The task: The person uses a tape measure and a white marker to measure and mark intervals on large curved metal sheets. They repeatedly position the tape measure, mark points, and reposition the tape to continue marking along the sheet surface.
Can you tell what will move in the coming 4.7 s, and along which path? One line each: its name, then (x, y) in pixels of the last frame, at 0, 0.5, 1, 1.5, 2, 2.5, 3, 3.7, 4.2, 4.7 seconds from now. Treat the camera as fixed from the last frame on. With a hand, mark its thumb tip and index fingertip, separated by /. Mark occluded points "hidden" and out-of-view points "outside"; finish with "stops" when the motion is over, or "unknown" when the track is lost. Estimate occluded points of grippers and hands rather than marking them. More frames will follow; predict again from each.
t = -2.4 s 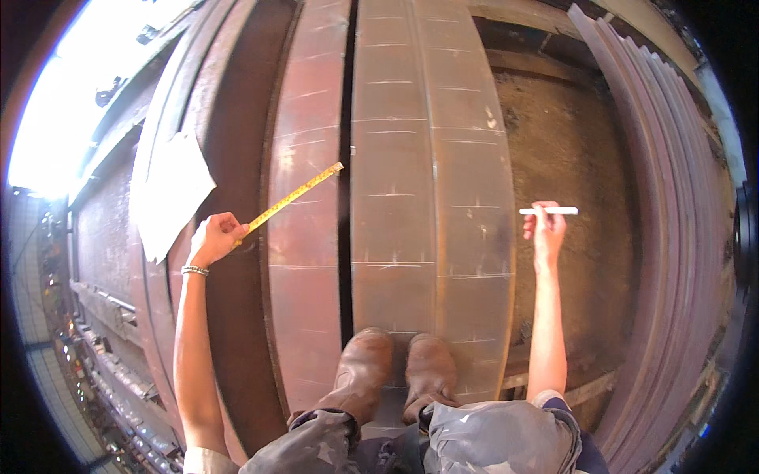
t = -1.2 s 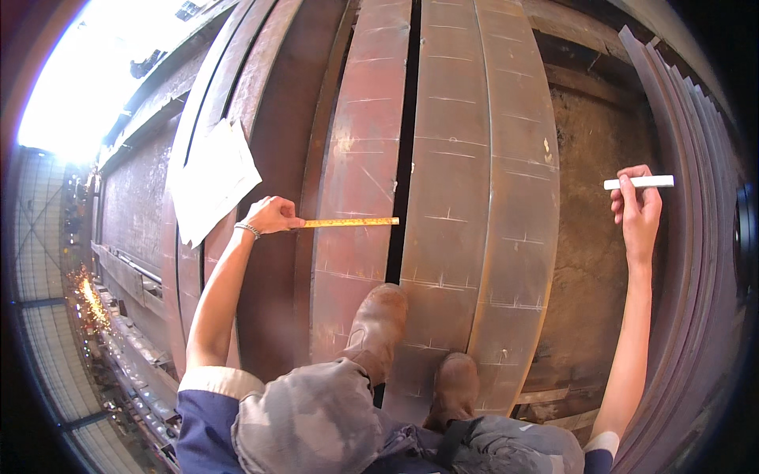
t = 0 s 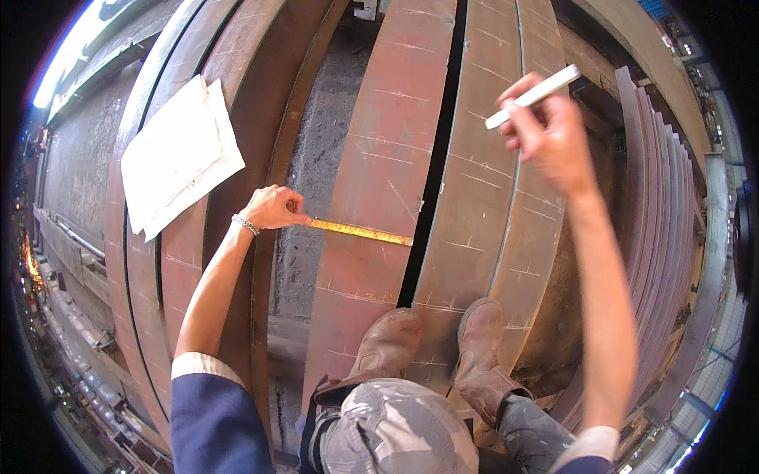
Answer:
yellow tape measure: (347, 230) (339, 226) (340, 226) (338, 226) (344, 226) (355, 188) (366, 163) (356, 162) stops
white marker: (533, 96) (390, 200) (385, 200) (380, 202) (422, 185) (508, 167) (483, 171) (413, 138) (402, 140) (405, 128)
left hand: (307, 223)/(289, 217) (311, 222)/(292, 215) (311, 221)/(294, 213) (310, 221)/(292, 213) (311, 219)/(292, 212) (314, 184)/(295, 181) (328, 155)/(308, 150) stops
right hand: (503, 104)/(501, 111) (376, 206)/(378, 213) (372, 212)/(377, 219) (370, 215)/(376, 216) (406, 183)/(406, 185) (494, 158)/(489, 157) (471, 162)/(465, 164) (398, 142)/(399, 147) (388, 147)/(391, 154) (394, 129)/(398, 130)

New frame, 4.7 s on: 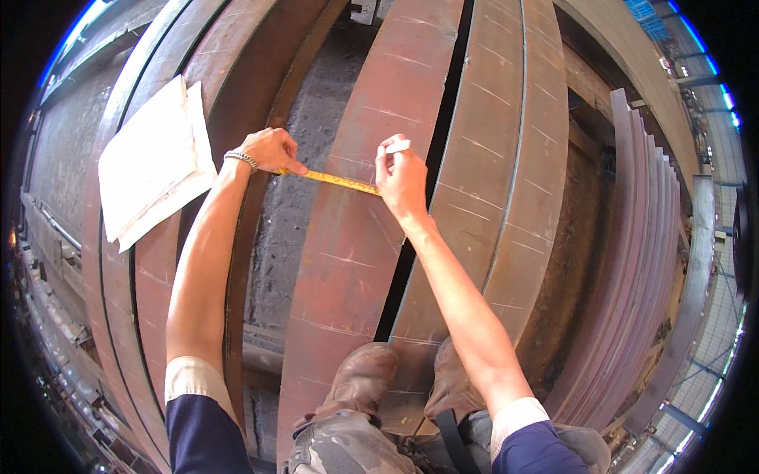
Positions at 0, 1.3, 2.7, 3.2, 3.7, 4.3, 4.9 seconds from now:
yellow tape measure: (338, 180) (350, 171) (352, 167) (343, 164) (337, 164) (338, 164) (351, 162)
white marker: (395, 148) (450, 154) (437, 136) (388, 130) (362, 132) (353, 117) (450, 86)
left hand: (305, 172)/(285, 165) (308, 162)/(287, 155) (310, 157)/(288, 149) (311, 157)/(291, 149) (311, 157)/(291, 149) (310, 158)/(291, 150) (304, 156)/(284, 151)
right hand: (383, 149)/(387, 150) (432, 150)/(432, 155) (421, 137)/(424, 139) (373, 134)/(373, 139) (346, 140)/(352, 148) (346, 129)/(351, 127) (435, 90)/(441, 91)

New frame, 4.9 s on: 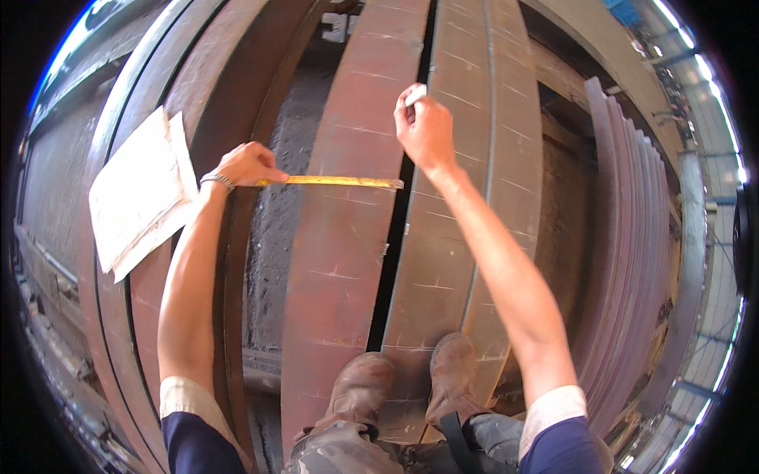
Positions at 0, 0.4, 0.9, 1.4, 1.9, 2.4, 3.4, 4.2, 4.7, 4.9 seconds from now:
yellow tape measure: (330, 180) (302, 143) (315, 102) (379, 209) (392, 222) (420, 225) (429, 220) stops
white marker: (415, 97) (525, 142) (620, 207) (572, 267) (576, 277) (572, 321) (565, 271) (510, 227) (482, 205) (480, 203)
left hand: (284, 179)/(266, 175) (257, 152)/(237, 156) (241, 104)/(208, 108) (330, 204)/(298, 198) (355, 223)/(334, 215) (388, 224)/(385, 208) (388, 217)/(390, 211) stops
right hand: (402, 102)/(407, 103) (657, 91)/(658, 77) (609, 207)/(610, 208) (565, 261)/(562, 262) (569, 271)/(565, 272) (564, 312)/(561, 314) (553, 268)/(550, 269) (498, 225)/(495, 228) (470, 207)/(467, 210) (468, 204)/(464, 209)

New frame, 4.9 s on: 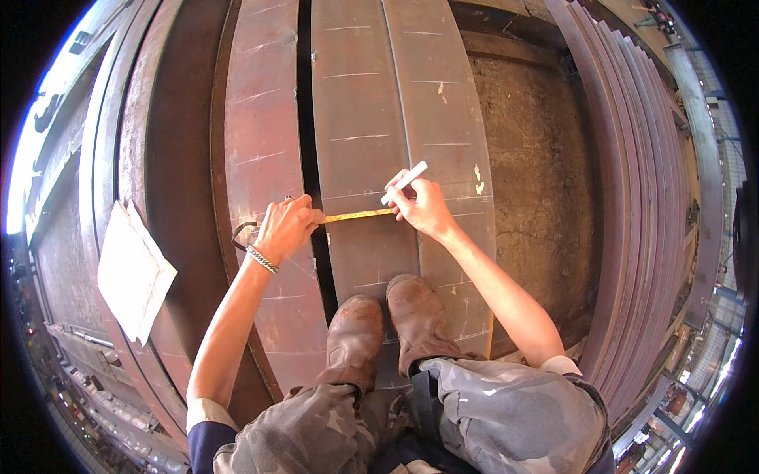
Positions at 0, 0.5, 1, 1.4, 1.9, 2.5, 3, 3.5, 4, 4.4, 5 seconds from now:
yellow tape measure: (357, 216) (358, 217) (359, 216) (356, 217) (355, 217) (358, 216) (353, 203) stops
white marker: (404, 181) (390, 175) (405, 168) (379, 182) (376, 183) (394, 161) (447, 150) (438, 151) (429, 154) (417, 157) (406, 165)
left hand: (314, 223)/(319, 218) (313, 224)/(318, 220) (315, 224)/(320, 219) (314, 224)/(320, 218) (315, 224)/(319, 219) (316, 223)/(320, 218) (308, 211)/(312, 205) stops
right hand: (390, 188)/(389, 193) (378, 181)/(380, 187) (391, 174)/(393, 181) (369, 194)/(375, 199) (367, 197)/(374, 198) (380, 166)/(385, 169) (431, 148)/(431, 154) (422, 150)/(422, 156) (412, 156)/(411, 161) (403, 162)/(404, 168) (397, 175)/(402, 179)

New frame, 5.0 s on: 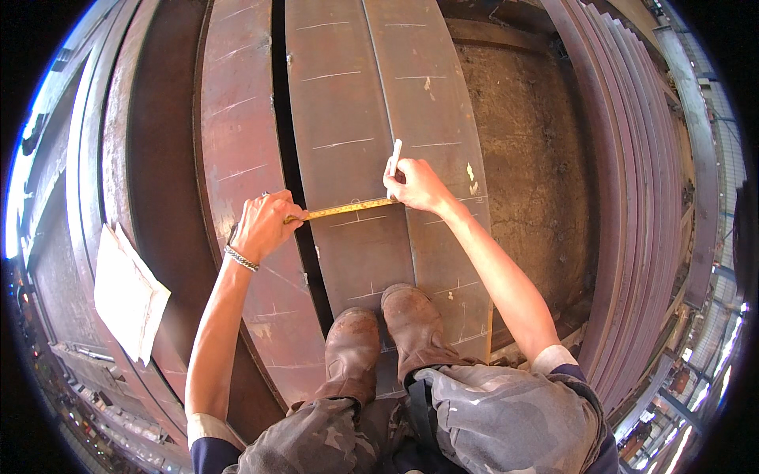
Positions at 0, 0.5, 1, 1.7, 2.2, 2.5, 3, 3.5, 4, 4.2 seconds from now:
yellow tape measure: (344, 209) (343, 210) (343, 210) (343, 208) (330, 212) (329, 212) (334, 209) (343, 209) (435, 229) (438, 230)
white marker: (394, 167) (390, 170) (389, 169) (363, 155) (328, 175) (328, 176) (336, 159) (483, 136) (538, 168) (533, 166)
left hand: (299, 219)/(301, 213) (297, 221)/(302, 215) (297, 219)/(301, 214) (299, 219)/(302, 214) (300, 220)/(302, 215) (301, 219)/(304, 214) (300, 219)/(304, 212) (299, 228)/(300, 220) (392, 242)/(396, 234) (397, 243)/(402, 235)
right hand: (385, 179)/(390, 182) (383, 182)/(388, 184) (382, 181)/(388, 185) (350, 165)/(352, 172) (320, 188)/(327, 191) (321, 191)/(327, 192) (322, 166)/(327, 165) (468, 128)/(463, 131) (527, 156)/(522, 156) (522, 157)/(517, 156)

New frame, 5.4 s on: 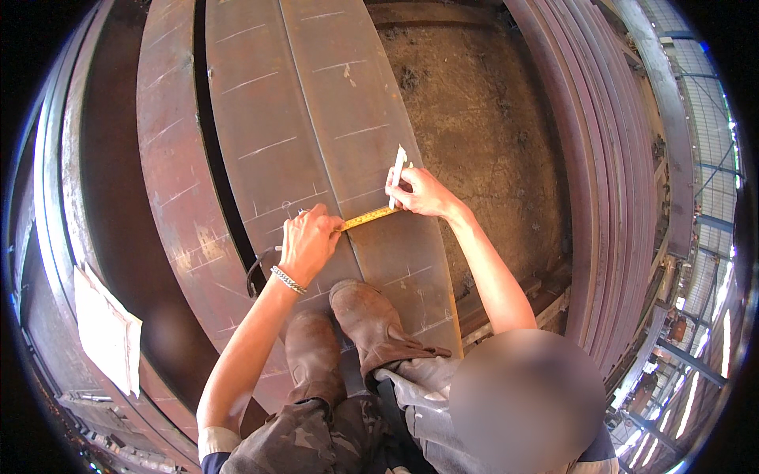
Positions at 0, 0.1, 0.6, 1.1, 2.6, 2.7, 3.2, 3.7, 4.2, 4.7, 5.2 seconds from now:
yellow tape measure: (371, 216) (372, 216) (373, 216) (373, 214) (369, 204) (368, 201) (367, 199) (368, 200) (367, 199) (357, 204) (357, 203)
white marker: (396, 177) (395, 177) (393, 178) (412, 157) (428, 157) (421, 152) (413, 152) (414, 149) (405, 139) (358, 166) (356, 168)
left hand: (336, 232)/(339, 224) (336, 232)/(338, 225) (336, 233)/(339, 225) (336, 233)/(337, 224) (332, 222)/(333, 213) (331, 220)/(331, 212) stops
right hand: (387, 190)/(392, 193) (387, 190)/(392, 193) (385, 189)/(391, 191) (396, 163)/(399, 165) (418, 163)/(421, 168) (411, 161)/(415, 166) (406, 162)/(412, 165) (409, 153)/(414, 155) (389, 145)/(388, 150) (349, 178)/(351, 181) (349, 182)/(354, 181)

